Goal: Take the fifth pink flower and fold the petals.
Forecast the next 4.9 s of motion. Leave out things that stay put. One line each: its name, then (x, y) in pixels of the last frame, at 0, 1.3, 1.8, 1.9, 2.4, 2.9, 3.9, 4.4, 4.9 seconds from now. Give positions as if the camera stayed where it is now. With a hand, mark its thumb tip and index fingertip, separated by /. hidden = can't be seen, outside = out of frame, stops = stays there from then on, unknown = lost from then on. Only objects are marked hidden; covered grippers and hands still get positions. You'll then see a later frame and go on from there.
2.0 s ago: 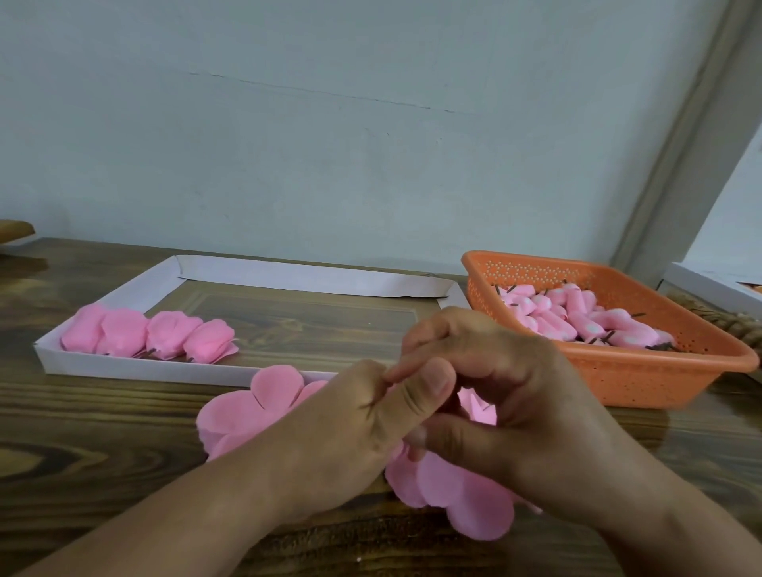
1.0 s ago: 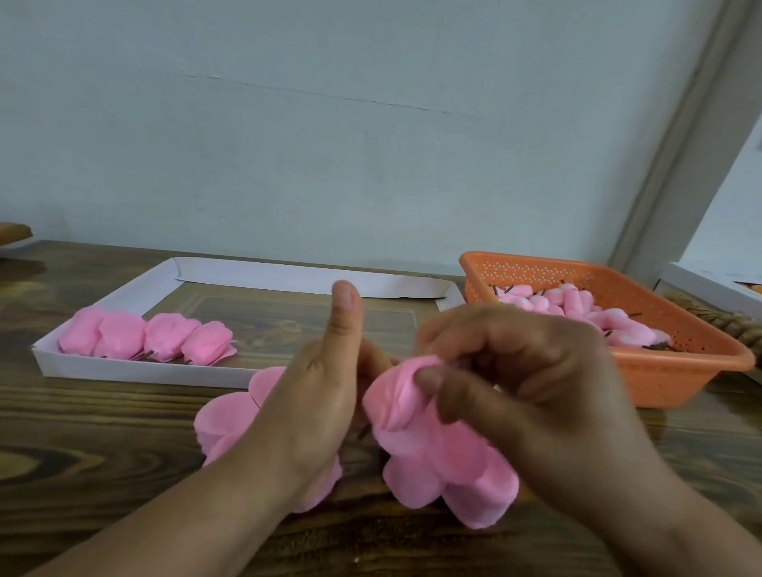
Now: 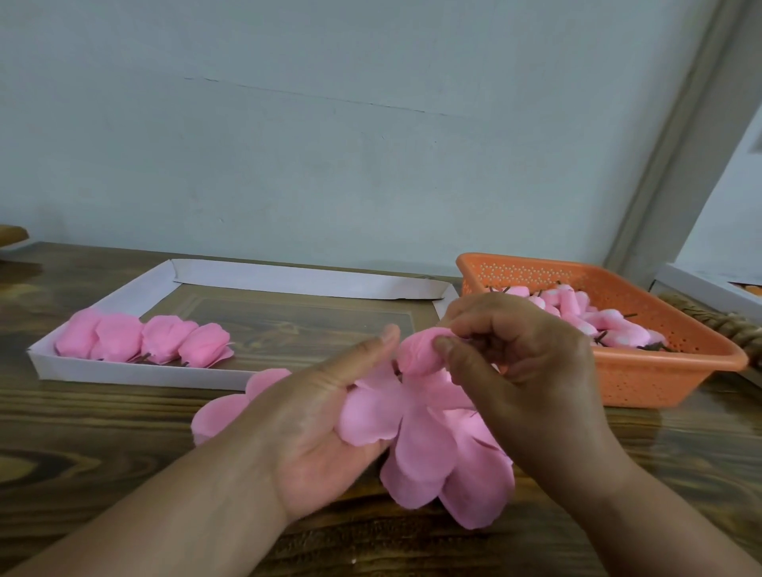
pink flower bud with stem: (424, 352) (439, 352) (406, 379) (404, 380) (405, 378) (391, 382) (414, 371) (419, 370) (418, 380)
pink five-petal sheet: (405, 410) (411, 381) (387, 388) (386, 388) (386, 385) (371, 384) (404, 401) (408, 404) (411, 414)
left hand: (408, 340)/(440, 348) (362, 321)/(430, 337) (394, 365)/(404, 370) (391, 363)/(405, 371) (397, 359)/(395, 359) (392, 357)/(400, 361) (400, 345)/(432, 352) (424, 363)/(433, 341) (421, 374)/(427, 365)
right hand: (440, 343)/(439, 348) (453, 344)/(453, 347) (419, 366)/(426, 379) (417, 368)/(425, 382) (417, 369)/(423, 381) (402, 393)/(398, 393) (421, 366)/(418, 376) (418, 368)/(428, 371) (425, 376)/(424, 378)

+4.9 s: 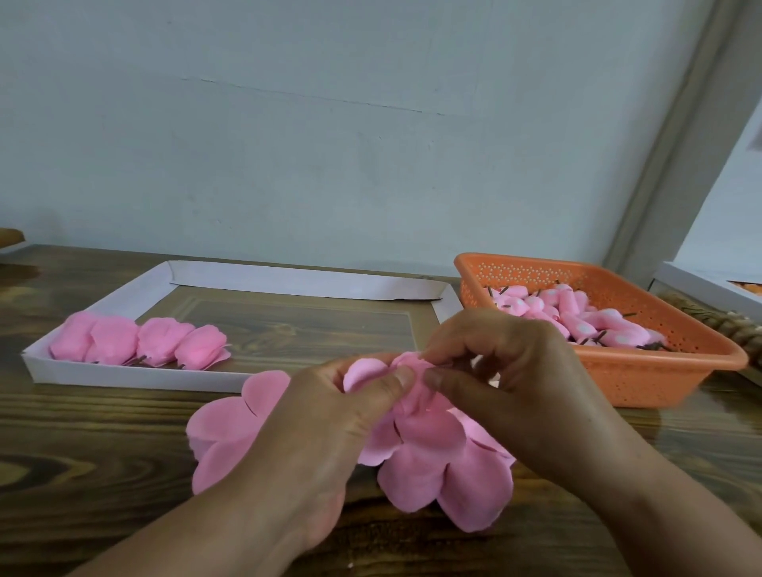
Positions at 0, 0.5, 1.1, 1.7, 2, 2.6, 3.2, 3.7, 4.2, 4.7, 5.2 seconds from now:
pink flower bud with stem: (414, 382) (427, 383) (416, 389) (417, 380) (411, 394) (427, 386) (424, 402) (427, 406) (423, 403) (411, 393) (405, 390)
pink five-petal sheet: (407, 416) (412, 424) (408, 425) (407, 411) (402, 417) (424, 426) (416, 437) (421, 441) (416, 432) (406, 419) (399, 417)
left hand: (417, 376)/(424, 367) (424, 385)/(432, 391) (415, 371)/(429, 374) (392, 348)/(437, 378) (383, 349)/(425, 385) (412, 360)/(452, 381) (411, 365)/(452, 400) (429, 377)/(464, 387) (427, 383)/(443, 379) (388, 363)/(416, 389) (375, 370)/(403, 394)
right hand: (422, 377)/(421, 379) (432, 385)/(414, 345) (423, 394)/(414, 394) (432, 370)/(429, 373) (428, 385)/(424, 391) (431, 380)/(405, 319) (423, 387)/(426, 374) (419, 378)/(421, 380) (416, 385)/(418, 383) (420, 378)/(418, 381) (428, 375)/(411, 382)

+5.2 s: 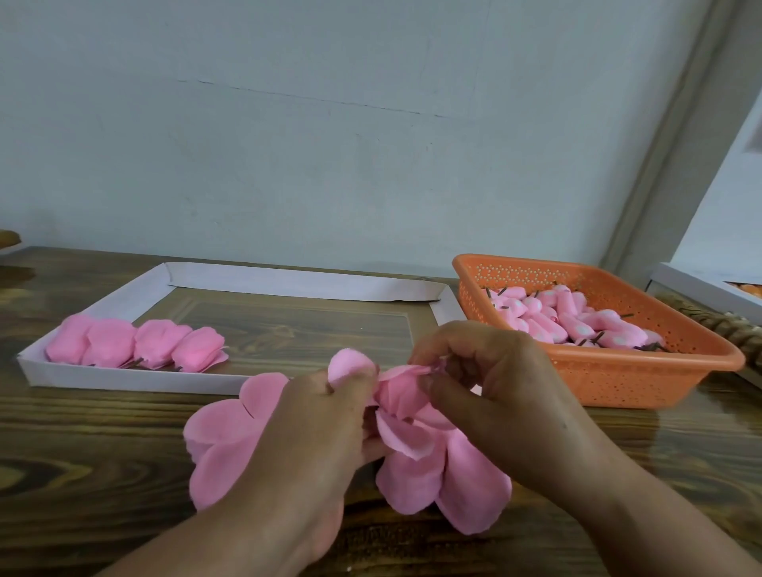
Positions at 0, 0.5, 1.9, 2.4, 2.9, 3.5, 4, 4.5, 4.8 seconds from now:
pink flower bud with stem: (404, 391) (409, 370) (406, 390) (410, 402) (414, 400) (418, 399) (419, 410) (430, 423) (429, 429)
pink five-petal sheet: (398, 419) (381, 394) (396, 415) (402, 425) (410, 430) (413, 434) (422, 442) (440, 455) (438, 459)
left hand: (374, 372)/(402, 395) (366, 354)/(398, 374) (390, 346)/(433, 383) (390, 363)/(427, 396) (402, 379)/(437, 374) (401, 366)/(465, 382) (428, 391)/(454, 384) (439, 410)/(467, 420) (443, 412)/(466, 417)
right hand: (426, 377)/(409, 383) (429, 360)/(418, 361) (431, 383)/(408, 392) (419, 386)/(397, 404) (419, 387)/(378, 352) (416, 390)/(413, 389) (412, 390)/(418, 385) (436, 408)/(427, 397) (428, 421)/(424, 397)

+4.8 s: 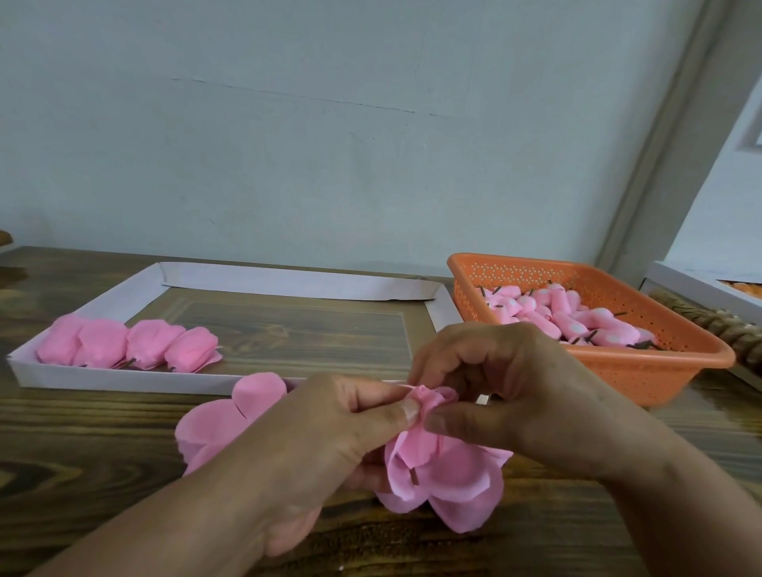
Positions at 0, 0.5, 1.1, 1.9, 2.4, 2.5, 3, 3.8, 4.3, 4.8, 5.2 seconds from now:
pink flower bud with stem: (419, 427) (423, 378) (410, 381) (412, 386) (412, 391) (411, 394) (408, 404) (421, 416) (418, 431) (422, 415) (425, 417)
pink five-petal sheet: (429, 457) (408, 386) (394, 391) (398, 392) (406, 399) (405, 402) (403, 415) (414, 451) (415, 474) (415, 452) (415, 455)
left hand: (433, 410)/(457, 415) (438, 403)/(446, 396) (355, 360)/(373, 364) (404, 388)/(411, 387) (376, 384)/(416, 372) (380, 383)/(418, 373) (390, 385)/(418, 376) (395, 410)/(401, 417) (414, 422)/(413, 424) (402, 390)/(438, 392) (426, 401)/(457, 398)
right hand: (418, 419)/(415, 395) (431, 364)/(428, 360) (417, 369)/(415, 360) (422, 376)/(408, 377) (415, 376)/(398, 385) (416, 380)/(398, 393) (413, 400)/(362, 380) (423, 403)/(418, 400) (429, 425)/(382, 405) (424, 404)/(423, 398) (424, 388)/(421, 386)

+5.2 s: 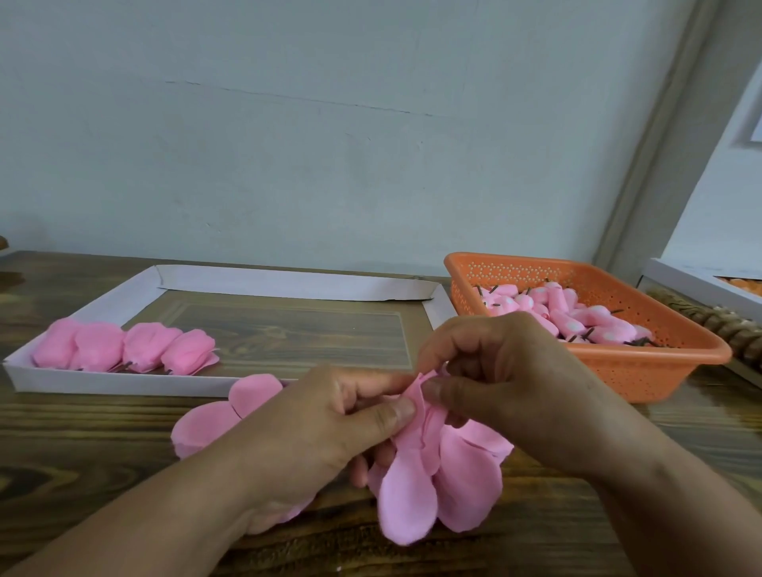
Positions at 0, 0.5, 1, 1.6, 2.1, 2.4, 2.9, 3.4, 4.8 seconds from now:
pink flower bud with stem: (420, 416) (427, 419) (429, 415) (421, 399) (400, 371) (402, 375) (409, 374) (413, 379) (423, 387)
pink five-petal sheet: (411, 454) (427, 451) (429, 449) (425, 431) (404, 389) (401, 389) (410, 400) (415, 394) (422, 401)
left hand: (421, 401)/(453, 397) (438, 403)/(462, 424) (430, 411)/(459, 425) (421, 400)/(453, 416) (385, 387)/(405, 386) (405, 399)/(433, 394) (422, 380)/(451, 381) (415, 376)/(456, 373) (405, 360)/(436, 377)
right hand: (419, 387)/(416, 385) (417, 385)/(417, 384) (430, 382)/(421, 387) (420, 384)/(417, 360) (464, 354)/(404, 353) (417, 439)/(396, 363) (408, 403)/(404, 398) (417, 371)/(428, 382) (444, 416)/(454, 365)

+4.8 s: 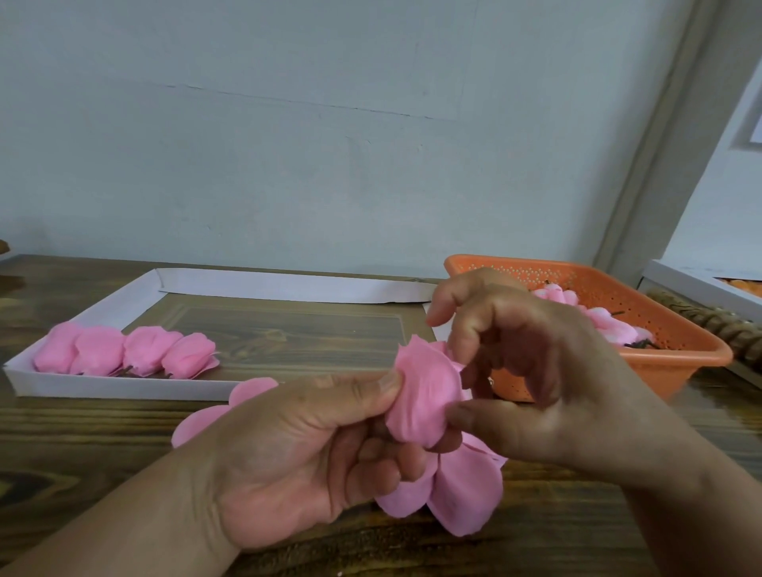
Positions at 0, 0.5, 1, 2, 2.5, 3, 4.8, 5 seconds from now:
pink flower bud with stem: (424, 390) (424, 398) (423, 390) (425, 387) (421, 387) (423, 377) (414, 358) (409, 352)
pink five-petal sheet: (423, 404) (422, 412) (422, 404) (425, 401) (421, 403) (423, 393) (412, 371) (408, 365)
right hand: (445, 420)/(455, 368) (458, 401)/(440, 394) (451, 383)/(476, 373) (467, 384)/(482, 377) (452, 415)/(428, 423) (453, 405)/(408, 390) (460, 354)/(413, 348) (432, 378)/(424, 390)

